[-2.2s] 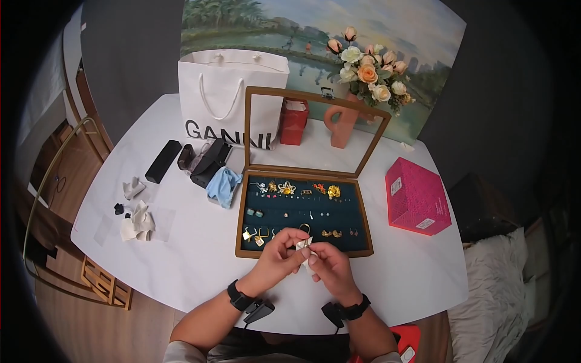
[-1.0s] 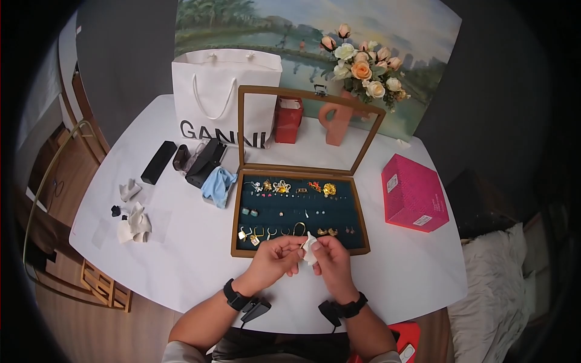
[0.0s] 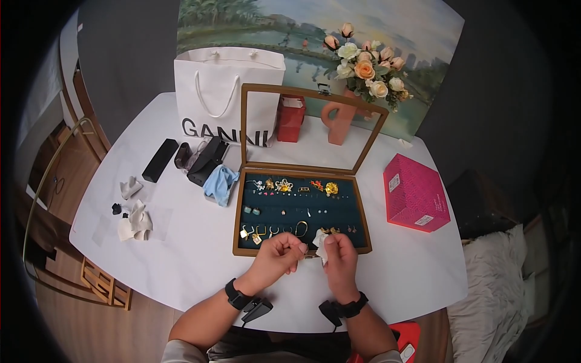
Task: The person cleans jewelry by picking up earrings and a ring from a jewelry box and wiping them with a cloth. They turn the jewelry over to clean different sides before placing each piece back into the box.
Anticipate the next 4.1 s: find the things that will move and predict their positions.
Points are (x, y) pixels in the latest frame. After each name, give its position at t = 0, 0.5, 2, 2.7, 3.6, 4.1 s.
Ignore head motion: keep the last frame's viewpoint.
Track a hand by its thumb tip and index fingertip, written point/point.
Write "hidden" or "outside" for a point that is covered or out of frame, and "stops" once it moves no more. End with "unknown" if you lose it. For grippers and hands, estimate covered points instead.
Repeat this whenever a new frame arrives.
small white cleaning cloth: (320, 245) (308, 238) (299, 232) stops
gold hoop earring: (309, 251) (311, 254) (309, 250) (310, 254) (309, 252) (281, 227)
left hand: (305, 248)/(303, 252) (306, 251)/(305, 254) (308, 256)/(308, 257) (310, 258)/(311, 259) (305, 250)/(305, 253) (278, 226)/(280, 232)
right hand: (328, 239)/(323, 241) (321, 241)/(317, 236) (314, 248)/(313, 244) (314, 246)/(311, 246) (315, 246)/(313, 249) (322, 242)/(321, 240)

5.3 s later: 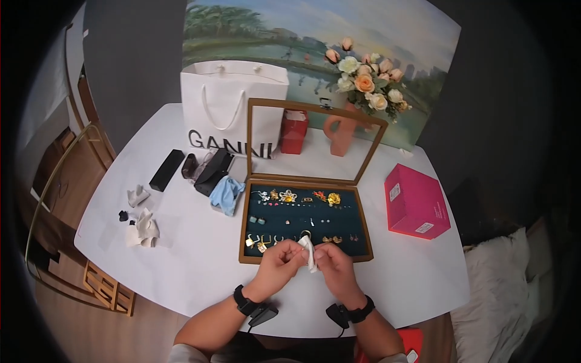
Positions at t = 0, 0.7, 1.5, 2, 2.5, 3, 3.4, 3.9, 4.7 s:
small white cleaning cloth: (309, 251) (318, 249) (315, 261) (323, 265) (321, 254) (323, 251) (317, 253) (333, 253) (349, 253)
gold hoop earring: hidden hidden hidden (307, 256) (304, 260) (310, 260) (310, 257) (311, 252) (325, 255)
left hand: (306, 254)/(304, 257) (314, 263)/(312, 264) (311, 263)/(311, 249) (311, 264)/(313, 247) (309, 269)/(312, 255) (312, 267)/(312, 259) (304, 255)/(305, 261) (310, 259)/(307, 262) (325, 262)/(320, 266)
right hand: (314, 255)/(314, 256) (321, 254)/(318, 259) (313, 256)/(300, 263) (320, 261)/(309, 264) (319, 256)/(315, 263) (326, 250)/(319, 262) (313, 260)/(310, 265) (324, 254)/(322, 261) (340, 251)/(335, 258)

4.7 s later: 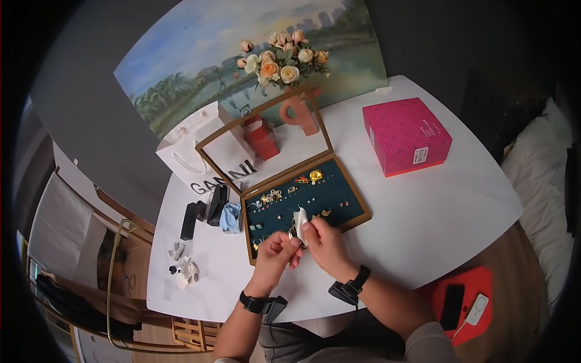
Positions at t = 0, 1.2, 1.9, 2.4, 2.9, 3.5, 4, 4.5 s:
small white cleaning cloth: (301, 225) hidden hidden hidden hidden hidden (298, 231) (296, 236)
gold hoop earring: (292, 234) (289, 225) (262, 223) (263, 223) (264, 223) (266, 223) (284, 230) (288, 232)
left hand: (295, 240)/(293, 246) (291, 232)/(289, 235) (267, 226)/(268, 231) (268, 226)/(270, 232) (270, 226)/(271, 232) (272, 227)/(272, 232) (281, 232)/(285, 238) (287, 236)/(291, 242)
right hand: (306, 226)/(310, 233) (297, 240)/(303, 241) (302, 315)/(319, 309) (297, 339)/(317, 320) (298, 347)/(313, 326) (299, 341)/(310, 320) (302, 227)/(306, 233) (298, 231)/(302, 238)

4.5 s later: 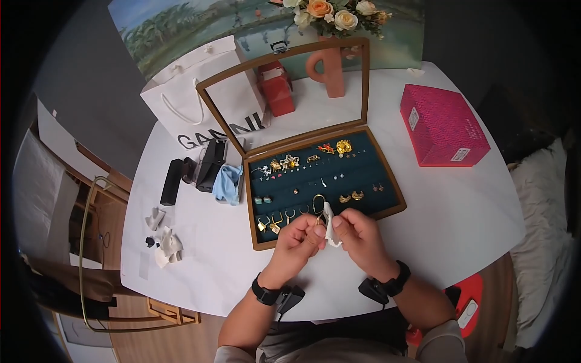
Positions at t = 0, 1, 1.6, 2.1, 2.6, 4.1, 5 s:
small white cleaning cloth: (330, 226) (338, 224) (336, 227) (337, 223) (336, 239) (340, 225) (339, 223)
left hand: (322, 227)/(324, 233) (311, 221)/(316, 227) (327, 231)/(329, 237) (328, 233)/(328, 234) stops
right hand: (335, 220)/(336, 229) (339, 224)/(343, 237) (339, 222)/(334, 233) (339, 221)/(337, 233) (340, 224)/(332, 240) (342, 219)/(343, 235) (343, 220)/(343, 233)

